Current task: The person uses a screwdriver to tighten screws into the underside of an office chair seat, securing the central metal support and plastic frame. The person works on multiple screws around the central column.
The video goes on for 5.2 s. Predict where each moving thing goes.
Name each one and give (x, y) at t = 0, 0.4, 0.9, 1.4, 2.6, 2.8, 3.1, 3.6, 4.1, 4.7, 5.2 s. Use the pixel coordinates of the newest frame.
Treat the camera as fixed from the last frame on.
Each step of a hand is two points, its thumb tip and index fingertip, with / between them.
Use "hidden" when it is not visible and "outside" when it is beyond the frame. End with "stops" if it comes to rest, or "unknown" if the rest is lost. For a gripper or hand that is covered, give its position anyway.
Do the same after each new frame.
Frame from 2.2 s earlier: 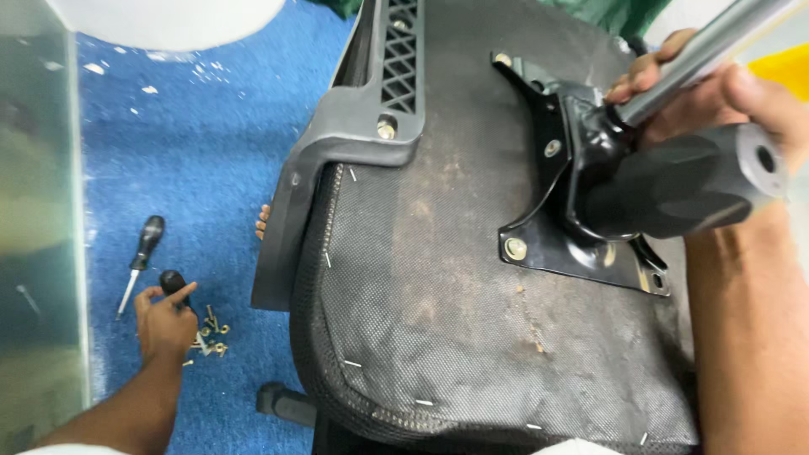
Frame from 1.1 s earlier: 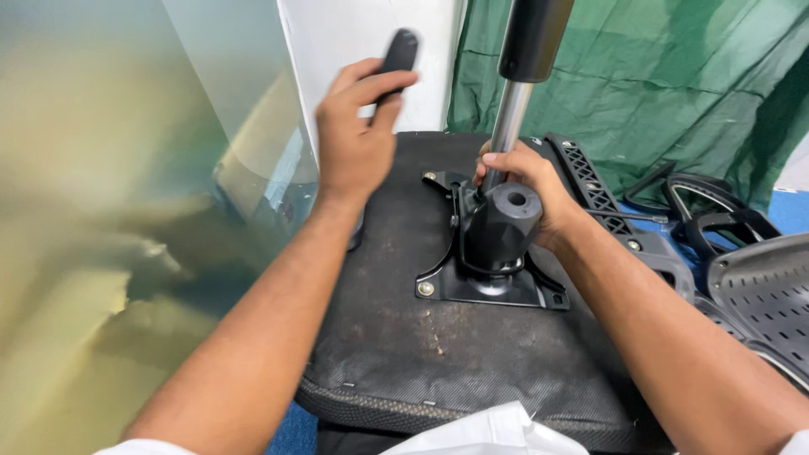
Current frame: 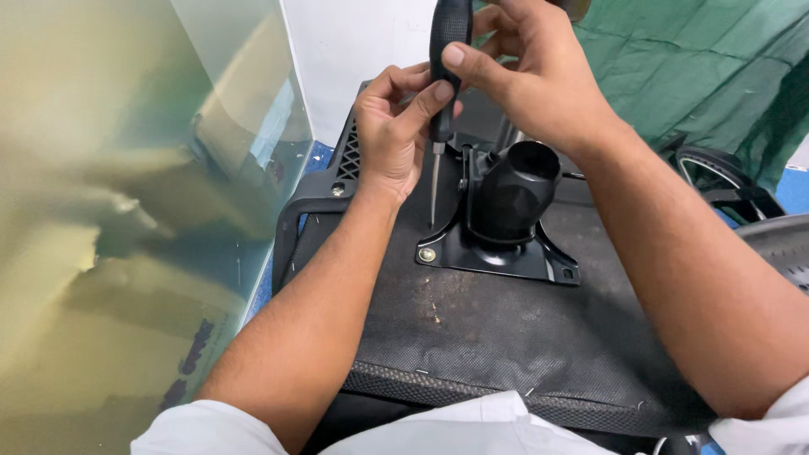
large black-handled screwdriver: (444, 101) (462, 71) (462, 97) (432, 97) (437, 114) (441, 115) (429, 123) (435, 120) (442, 117) stops
brass screw with washer: (426, 254) (426, 254) (436, 236) (434, 238) (447, 237) (448, 235) (450, 236) (451, 235) (459, 232) (456, 232) (446, 232)
left hand: (447, 85)/(439, 80) (418, 95)/(447, 118) (423, 247)/(434, 227) (429, 243)/(441, 228) (430, 241)/(441, 229) (431, 241)/(443, 229) (434, 243)/(445, 230) (434, 244)/(446, 231) (438, 246)/(444, 233) (434, 250)/(446, 235) (430, 247)/(437, 233)
right hand: (446, 52)/(451, 22) outside (479, 42)/outside (446, 30)/outside (428, 81)/(411, 3) (421, 92)/outside (424, 101)/(400, 14) (426, 94)/(399, 10) (430, 80)/(398, 1) (450, 85)/outside (439, 88)/(416, 1)

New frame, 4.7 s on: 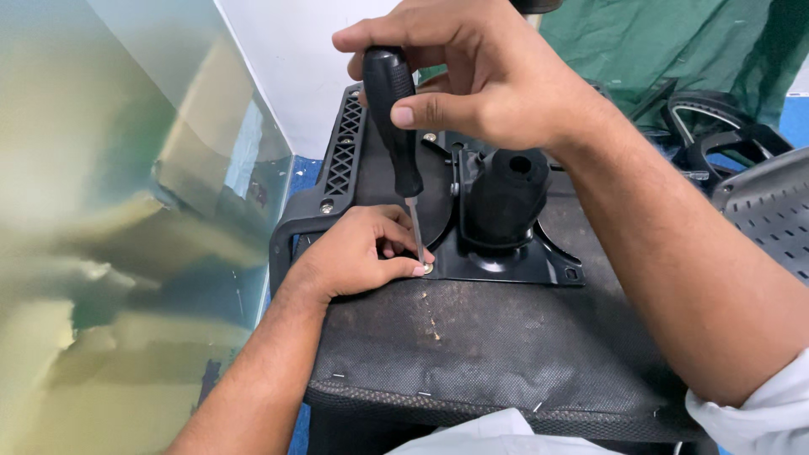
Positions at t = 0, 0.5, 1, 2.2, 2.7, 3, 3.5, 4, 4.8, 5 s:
large black-handled screwdriver: (402, 152) (397, 152) (406, 154) (424, 149) (448, 147) (431, 147) (387, 149) (398, 145) (400, 150) (396, 152)
right hand: (397, 120)/(347, 40) (387, 125)/(346, 46) (405, 125)/(375, 43) (417, 121)/(380, 33) (429, 131)/(423, 36) (417, 129)/(391, 41) (373, 118)/(333, 56) (393, 113)/(346, 43) (386, 129)/(340, 53) (391, 123)/(339, 48)

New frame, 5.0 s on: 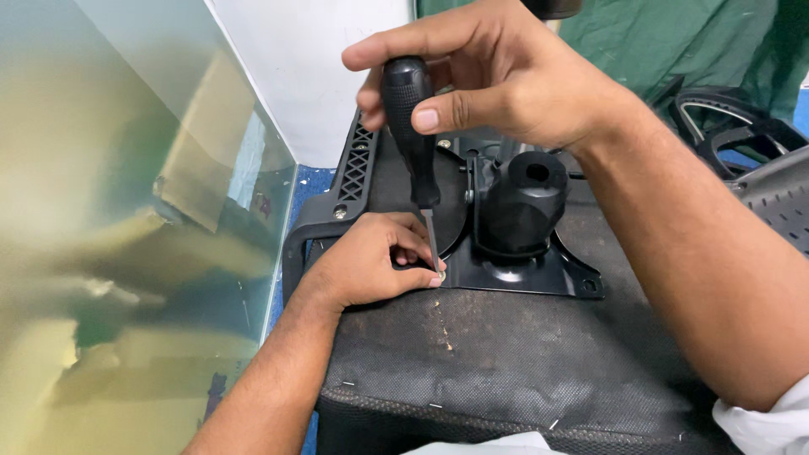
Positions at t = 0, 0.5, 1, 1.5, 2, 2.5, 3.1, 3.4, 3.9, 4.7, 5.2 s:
right hand: (413, 132)/(358, 60) (411, 126)/(351, 49) (398, 130)/(348, 56) (410, 124)/(367, 56) (420, 122)/(374, 48) (432, 127)/(384, 44) (423, 149)/(355, 64) (394, 143)/(357, 52) (417, 123)/(374, 57) (413, 130)/(369, 62) (426, 127)/(393, 51)

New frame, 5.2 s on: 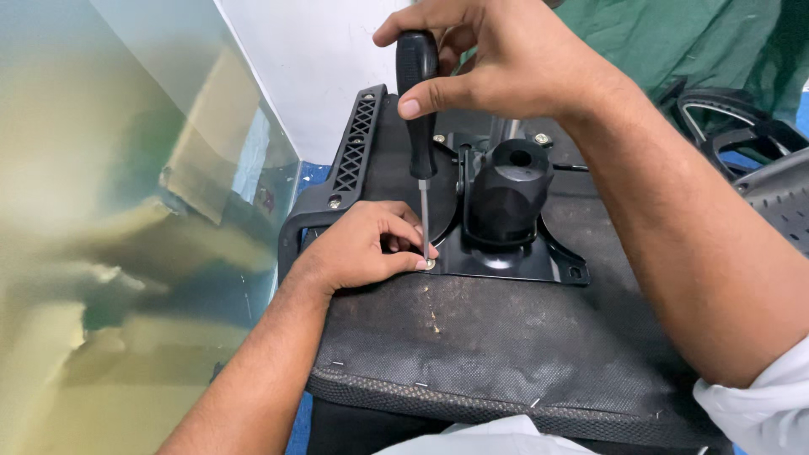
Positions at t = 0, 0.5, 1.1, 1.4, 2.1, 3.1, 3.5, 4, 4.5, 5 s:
large black-handled screwdriver: (421, 142) (418, 143) (421, 145) (409, 148) (407, 152) (403, 151) (407, 150) (402, 155) (399, 157) (392, 153)
right hand: (421, 116)/(391, 41) (399, 112)/(384, 38) (402, 119)/(382, 45) (399, 109)/(348, 41) (406, 119)/(353, 38) (396, 131)/(344, 54) (384, 131)/(359, 52) (378, 143)/(340, 56) (376, 147)/(338, 57) (387, 127)/(334, 44)

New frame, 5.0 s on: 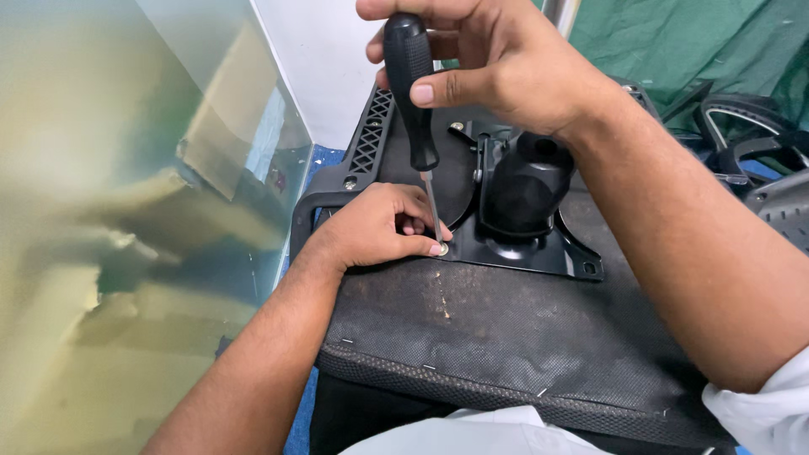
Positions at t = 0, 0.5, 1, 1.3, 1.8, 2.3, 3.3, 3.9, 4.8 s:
large black-handled screwdriver: (418, 130) (422, 128) (429, 125) stops
right hand: (415, 104)/(369, 14) (436, 94)/(408, 26) (425, 87)/(408, 23) (425, 99)/(402, 20) (422, 102)/(382, 11) (424, 102)/(391, 17) (434, 63)/(398, 9) (433, 69)/(397, 2) (424, 71)/(386, 19)

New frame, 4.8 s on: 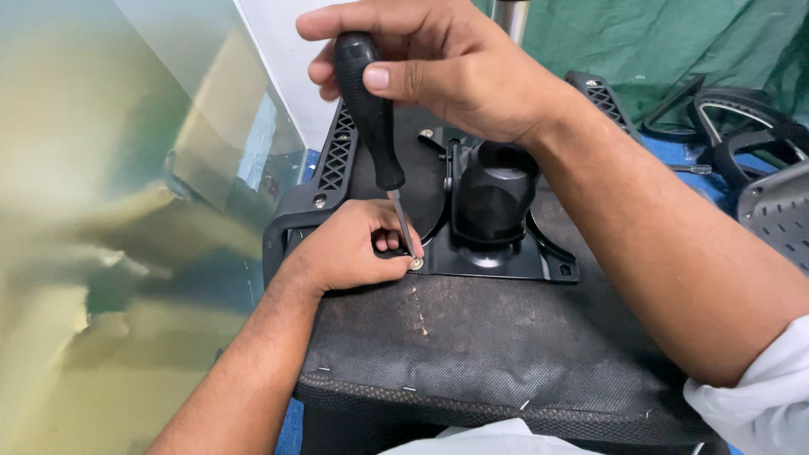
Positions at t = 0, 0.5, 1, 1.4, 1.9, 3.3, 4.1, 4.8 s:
large black-handled screwdriver: (382, 147) (377, 143) (377, 143) (375, 147) (414, 166) (597, 151) (610, 142) (404, 157)
brass screw with washer: (416, 263) (416, 262) (416, 261) (417, 262) (429, 281) stops
small metal screw: hidden hidden hidden hidden hidden hidden (282, 364) (243, 224)
left hand: (408, 265)/(415, 255) (410, 263)/(418, 253) (410, 264)/(417, 255) (409, 266)/(419, 254) (367, 278)/(375, 262) (265, 369)/(266, 359) (285, 367)/(280, 366) (237, 233)/(239, 225)
right hand: (367, 88)/(324, 36) (366, 100)/(317, 23) (372, 98)/(329, 23) (364, 102)/(332, 44) (411, 121)/(397, 88) (566, 77)/(545, 86) (572, 60)/(556, 74) (414, 87)/(419, 106)

